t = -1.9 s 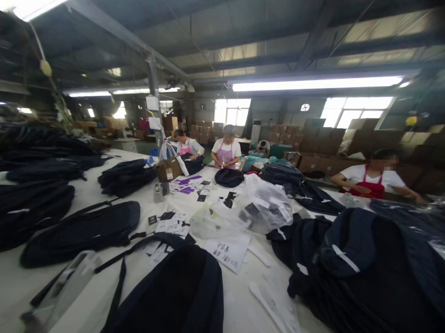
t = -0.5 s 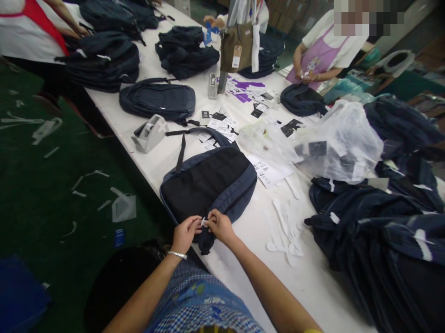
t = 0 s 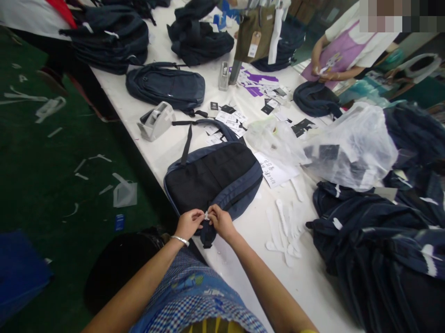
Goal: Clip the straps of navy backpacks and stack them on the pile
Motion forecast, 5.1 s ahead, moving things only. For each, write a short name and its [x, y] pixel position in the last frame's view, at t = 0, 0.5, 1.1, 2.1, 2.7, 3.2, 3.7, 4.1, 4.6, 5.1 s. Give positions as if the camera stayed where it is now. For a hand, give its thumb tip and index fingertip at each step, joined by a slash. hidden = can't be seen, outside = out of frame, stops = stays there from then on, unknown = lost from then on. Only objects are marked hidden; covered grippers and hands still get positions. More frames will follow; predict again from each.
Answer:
navy backpack: [213, 183] [212, 181] [211, 180] [211, 179] [221, 184] [222, 191] [220, 181] [208, 175] [211, 177] [214, 179]
white strap clip: [207, 216] [208, 216] [209, 216] [209, 216] [235, 226] [242, 227] stops
left hand: [207, 215]/[205, 216] [207, 214]/[206, 216] [209, 215]/[207, 216] [206, 211]/[205, 208] [231, 227]/[231, 219] [195, 156]/[194, 160] [201, 204]/[210, 200] [194, 119]/[195, 103] [219, 125]/[224, 128] [207, 164]/[212, 168]
right hand: [211, 216]/[209, 215] [210, 218]/[210, 221] [212, 216]/[211, 218] [222, 219]/[222, 217] [243, 228]/[244, 230] [213, 196]/[210, 193] [203, 136]/[205, 144] [223, 77]/[222, 83] [243, 69]/[236, 80] [227, 104]/[228, 107]

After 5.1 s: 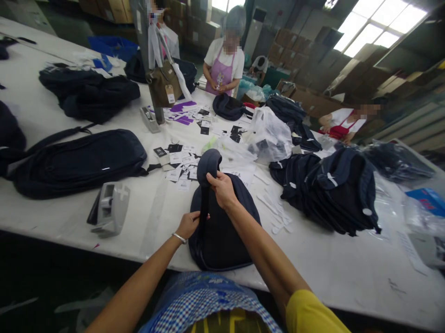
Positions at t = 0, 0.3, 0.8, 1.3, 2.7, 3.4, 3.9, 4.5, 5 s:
navy backpack: [222, 227] [223, 225] [225, 220] [226, 218] [226, 219] [227, 218] [227, 219] [227, 217] [229, 216]
left hand: [205, 216]/[209, 215] [202, 221]/[208, 222] [199, 225]/[201, 223] [200, 226]/[200, 223] [199, 229]/[203, 227] [197, 237]/[213, 234] [196, 226]/[202, 221] [218, 225]/[225, 220] [212, 229]/[211, 226]
right hand: [206, 174]/[205, 172] [209, 176]/[207, 174] [211, 204]/[209, 202] [199, 237]/[201, 233] [217, 240]/[213, 237] [227, 232]/[223, 226] [247, 214]/[246, 207] [249, 196]/[247, 192] [252, 191]/[250, 187]

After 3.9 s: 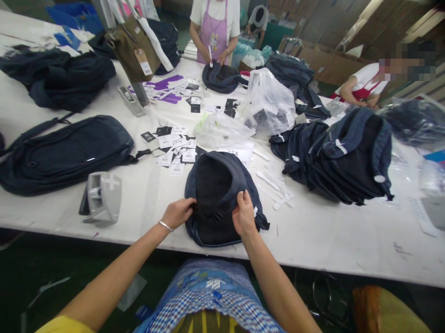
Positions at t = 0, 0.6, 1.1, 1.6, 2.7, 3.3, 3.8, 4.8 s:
left hand: [190, 209]/[196, 203] [208, 206]/[217, 201] [204, 211]/[204, 208] [206, 210]/[204, 211] [203, 197]/[207, 197] [202, 197]/[203, 195] [201, 206]/[200, 199] [197, 215]/[199, 208]
right hand: [240, 192]/[239, 185] [240, 172]/[239, 168] [243, 166]/[241, 163] [243, 167]/[243, 164] [220, 190]/[218, 187] [196, 212]/[196, 210] [200, 209]/[200, 206] [206, 203]/[205, 199]

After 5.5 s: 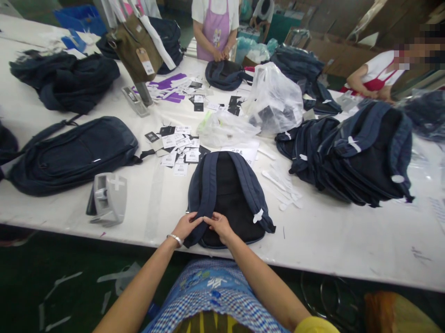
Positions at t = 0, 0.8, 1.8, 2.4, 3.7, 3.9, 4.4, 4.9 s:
navy backpack: [227, 199] [226, 202] hidden [229, 207] stops
white strap clip: hidden hidden [275, 190] [203, 219] [203, 227] [201, 227] [207, 228] [208, 229]
right hand: [204, 218]/[204, 216] [208, 223]/[210, 222] [272, 189]/[266, 192] [211, 229]/[211, 231] [224, 232]/[220, 228] [221, 234]/[219, 233] [210, 227]/[211, 228] [209, 227]/[211, 228]

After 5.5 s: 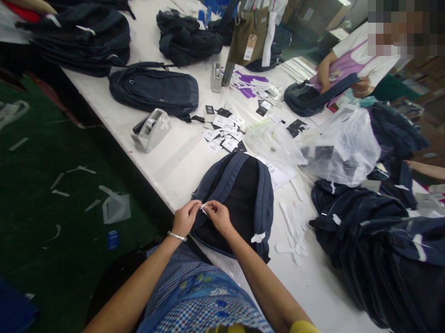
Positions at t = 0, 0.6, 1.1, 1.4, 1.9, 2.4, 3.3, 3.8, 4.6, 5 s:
navy backpack: [234, 205] [234, 206] [234, 205] [234, 204] [234, 203] [231, 204] [226, 209] [228, 205] [231, 200] [231, 192]
left hand: [200, 207]/[203, 204] [201, 203]/[203, 204] [200, 199]/[201, 202] [202, 196]/[201, 200] [202, 198]/[202, 201] [211, 209]/[208, 205] [207, 203]/[205, 202] unknown
right hand: [205, 207]/[206, 207] [206, 207]/[204, 201] [207, 210]/[201, 211] [207, 209]/[201, 209] [213, 212]/[215, 210] [206, 216]/[210, 216] [212, 206]/[208, 217] [225, 227]/[225, 220] [247, 154]/[244, 153] [243, 153]/[239, 153]

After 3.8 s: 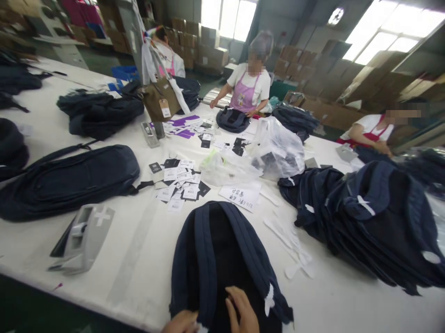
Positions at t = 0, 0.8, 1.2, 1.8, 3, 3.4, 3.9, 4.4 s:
navy backpack: [221, 256] [220, 250] [216, 241] [219, 256] [219, 256] [225, 276] [215, 265] [218, 260]
black hang tag: hidden hidden hidden [191, 184] [211, 232] [232, 252] [235, 220] [231, 200]
right hand: [227, 304]/[223, 293] [208, 203]/[205, 202] [205, 203]/[202, 204] [194, 177]/[196, 165] [215, 226]/[219, 209] [223, 251]/[220, 238] [234, 203]/[233, 205] [231, 188]/[229, 190]

